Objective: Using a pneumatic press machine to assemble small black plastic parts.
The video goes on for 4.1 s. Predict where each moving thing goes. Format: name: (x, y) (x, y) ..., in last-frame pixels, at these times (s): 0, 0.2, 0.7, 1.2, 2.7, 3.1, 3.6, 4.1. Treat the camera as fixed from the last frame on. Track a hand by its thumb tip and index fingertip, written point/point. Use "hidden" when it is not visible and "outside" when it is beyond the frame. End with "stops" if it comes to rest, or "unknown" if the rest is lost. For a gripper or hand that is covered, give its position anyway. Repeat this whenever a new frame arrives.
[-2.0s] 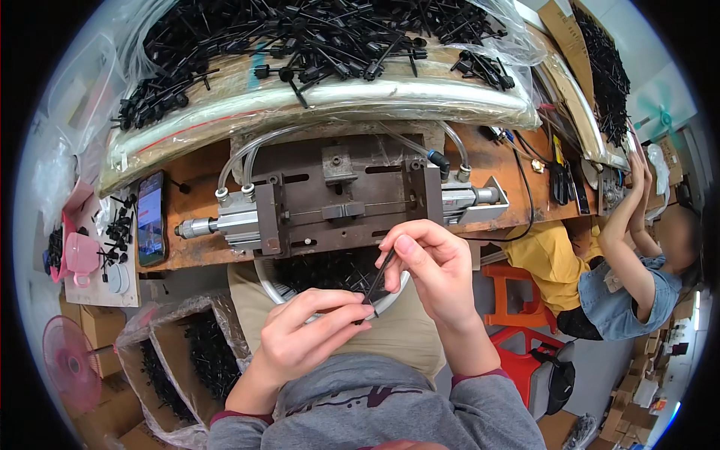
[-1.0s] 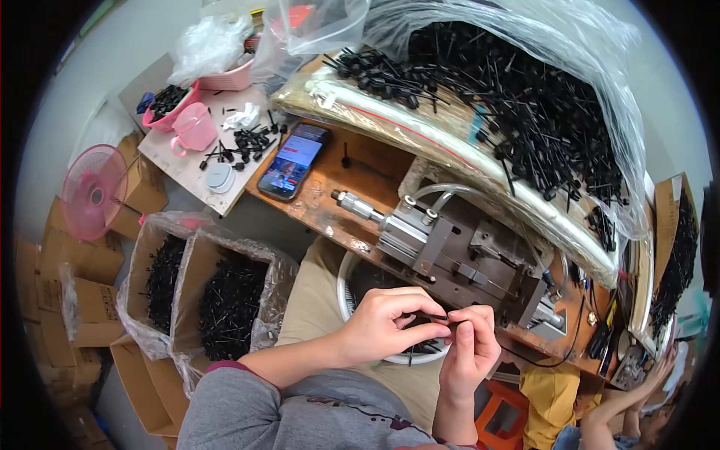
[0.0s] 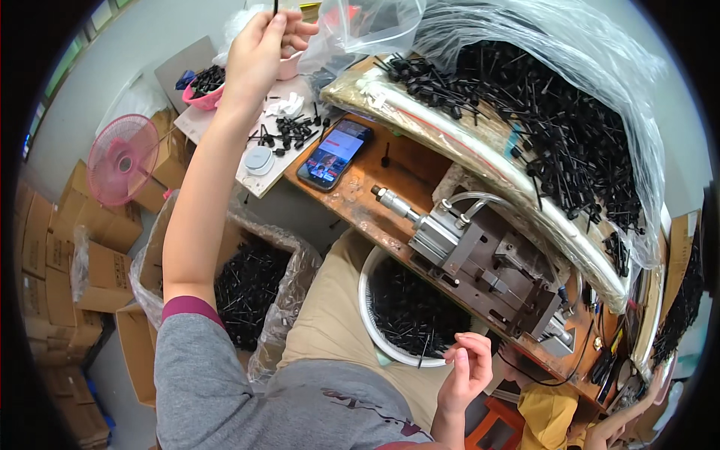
small bunch of black plastic stems: hidden hidden hidden hidden (613, 159) (640, 207) (533, 336) (441, 288)
left hand: (290, 19)/(301, 22) (276, 99)/(277, 92) (366, 152)/(365, 146) (345, 165)/(351, 137) (414, 348)/(434, 337) (464, 320)/(486, 274) (458, 325)/(467, 314) (449, 295)/(455, 301)
right hand: (456, 350)/(458, 340) (455, 353)/(455, 339) (450, 362)/(450, 344) (525, 334)/(532, 324) (609, 159)/(609, 153) (619, 212)/(621, 206) (514, 311)/(524, 298) (469, 331)/(498, 317)

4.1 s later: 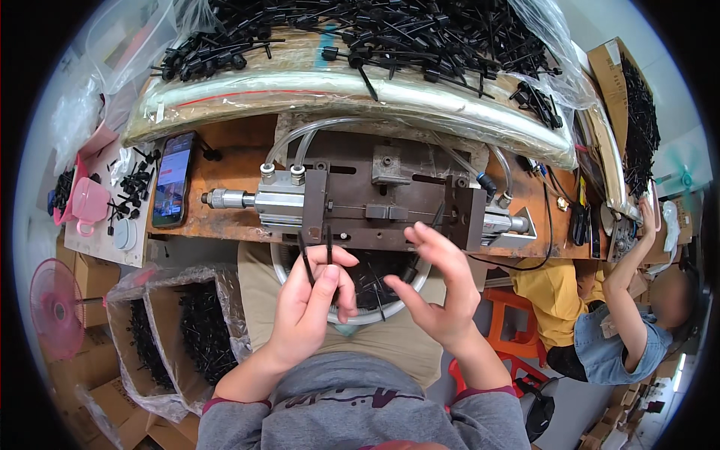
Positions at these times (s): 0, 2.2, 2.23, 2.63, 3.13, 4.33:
black plastic stem with cap: hidden (336, 231) (342, 231) (389, 204) (389, 197) hidden
bunch of black plastic stems: hidden hidden hidden (392, 30) outside (533, 145)
left hand: (331, 265)/(347, 264) (344, 283)/(339, 251) (350, 282)/(346, 254) (381, 268)/(384, 252) (383, 265)/(384, 249) (382, 205)/(403, 149)
right hand: (389, 281)/(412, 252) (419, 143)/(432, 114) (428, 100)/(440, 70) (411, 43)/(398, 16) (442, 20)/(461, 13) (462, 139)/(461, 113)

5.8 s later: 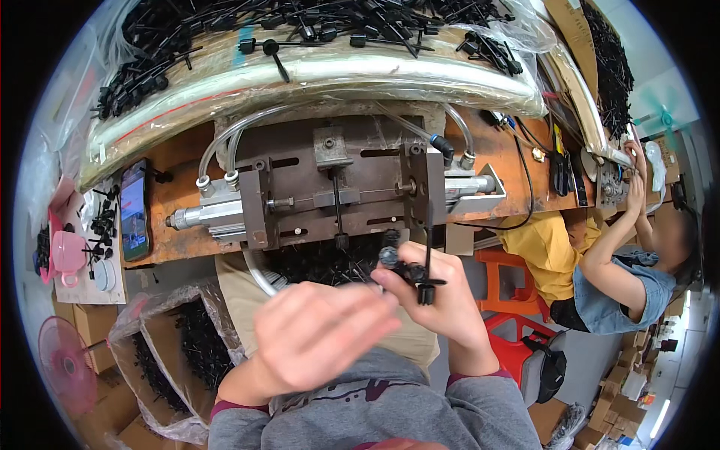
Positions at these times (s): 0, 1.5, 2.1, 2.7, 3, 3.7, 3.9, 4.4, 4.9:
bunch of black plastic stems: (411, 268) (473, 246) (441, 237) (470, 238) (466, 238) (473, 243) (470, 264) (411, 281) (427, 280)
black plastic stem with cap: hidden (338, 190) (338, 209) hidden hidden hidden hidden hidden hidden
black plastic stem with cap: hidden hidden hidden hidden hidden (326, 210) (339, 195) (338, 211) hidden
left hand: (383, 317)/(387, 292) (348, 257)/(342, 238) (374, 330)/(377, 302) (345, 261)/(342, 241) (347, 258)/(343, 236) (340, 268)/(337, 248) (345, 261)/(345, 241) (382, 314)/(373, 273) (344, 265)/(346, 241)
right hand: (377, 279)/(391, 267) (438, 252)/(436, 243) (416, 247)/(404, 252) (471, 231)/(454, 227) (471, 235)/(449, 236) (462, 241)/(450, 220) (434, 254)/(439, 235) (390, 265)/(385, 239) (404, 246)/(411, 226)

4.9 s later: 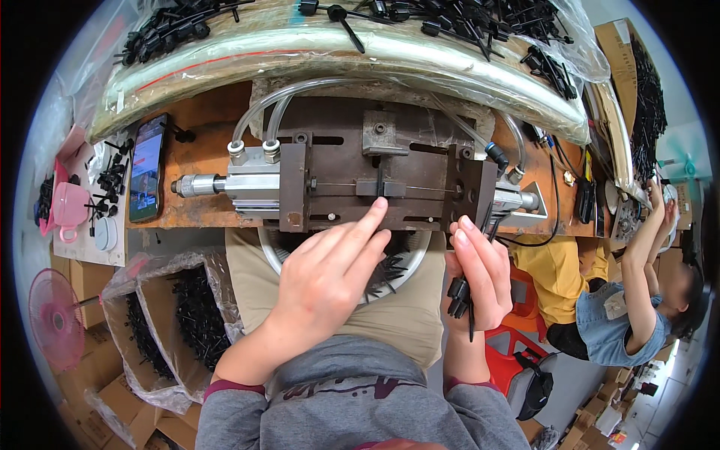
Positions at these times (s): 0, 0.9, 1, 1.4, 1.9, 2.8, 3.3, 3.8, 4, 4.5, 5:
bunch of black plastic stems: (464, 289) (428, 291) (428, 291) (461, 281) (465, 285) hidden hidden hidden hidden hidden hidden
black plastic stem with cap: hidden (408, 237) (408, 236) (378, 191) (383, 177) hidden hidden hidden hidden hidden hidden
black plastic stem with cap: hidden hidden hidden hidden hidden (383, 180) (383, 200) hidden hidden hidden hidden
black plastic stem with cap: hidden hidden hidden hidden hidden (473, 243) (441, 252) (376, 178) (384, 175) stops
left hand: (374, 258)/(382, 234) (407, 313)/(410, 259) (407, 313)/(410, 260) (372, 262)/(381, 237) (377, 251)/(381, 228) (377, 250)/(382, 230) (402, 293)/(416, 269) (371, 256)/(372, 238) (375, 250)/(379, 234) (374, 249)/(379, 233) (379, 253)/(381, 238)
right hand: (444, 250)/(457, 231) (405, 262)/(406, 233) (405, 263)/(406, 233) (424, 255)/(466, 246) (454, 252)/(471, 230) (456, 256)/(447, 237) (436, 255)/(428, 237) (437, 7)/outside outside (396, 0)/outside outside

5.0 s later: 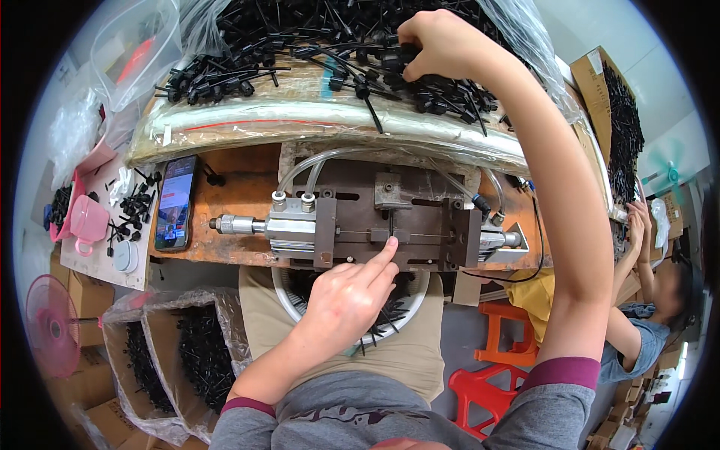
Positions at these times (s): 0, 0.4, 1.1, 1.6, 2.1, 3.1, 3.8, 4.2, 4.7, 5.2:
bunch of black plastic stems: (399, 58) (459, 32) (475, 154) (472, 262) (470, 278) (388, 290) (362, 295) (338, 299) stops
black plastic stem with cap: hidden hidden hidden (374, 269) (389, 227) hidden hidden hidden hidden hidden
black plastic stem with cap: hidden hidden hidden hidden hidden hidden (404, 271) (390, 232) (392, 244) hidden
left hand: (387, 289)/(389, 277) (387, 332)/(390, 318) (399, 315)/(351, 211) (383, 326)/(379, 296) (388, 288)/(391, 271) (376, 283)/(400, 281) (375, 293)/(375, 295) (351, 296)/(353, 300) (353, 295)/(356, 296) (350, 289)/(366, 278)
right hand: (414, 72)/(409, 46) (451, 30)/(456, 27) (474, 162)/(463, 132) (472, 275)/(474, 249) (475, 297)/(481, 273) (393, 328)/(390, 299) (392, 310)/(403, 292) (384, 289)/(388, 274) (378, 315)/(390, 287) (385, 293)/(396, 278)

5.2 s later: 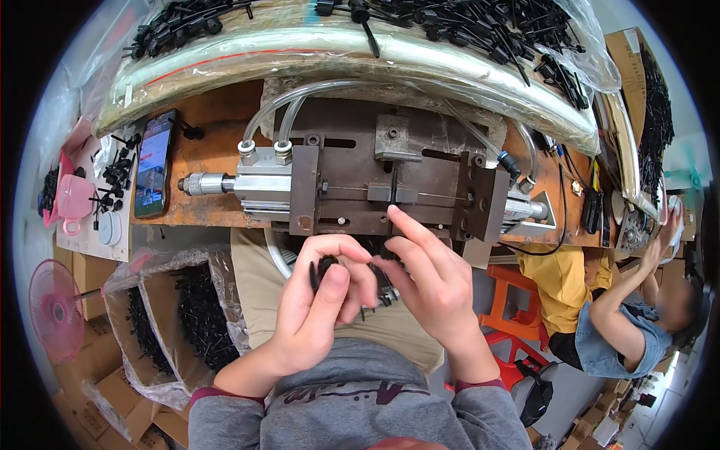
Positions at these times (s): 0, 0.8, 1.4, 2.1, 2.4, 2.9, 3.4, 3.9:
bunch of black plastic stems: (324, 270) (306, 297) (292, 318) hidden hidden hidden hidden hidden
black plastic stem with cap: hidden (421, 229) (399, 195) hidden hidden hidden hidden hidden
black plastic stem with cap: hidden hidden hidden (257, 252) (317, 229) (340, 220) hidden hidden
left hand: (334, 266)/(359, 248) (363, 299)/(393, 263) (320, 302)/(351, 272) (299, 249)/(300, 226) (298, 248)/(297, 186) (333, 231)/(343, 212) (347, 221)/(362, 205) (345, 225)/(358, 211)
right hand: (384, 262)/(399, 246) (385, 309)/(408, 266) (390, 266)/(394, 246) (368, 253)/(378, 228) (375, 274)/(396, 250) (377, 279)/(391, 265) (370, 280)/(383, 271) (367, 275)/(378, 264)

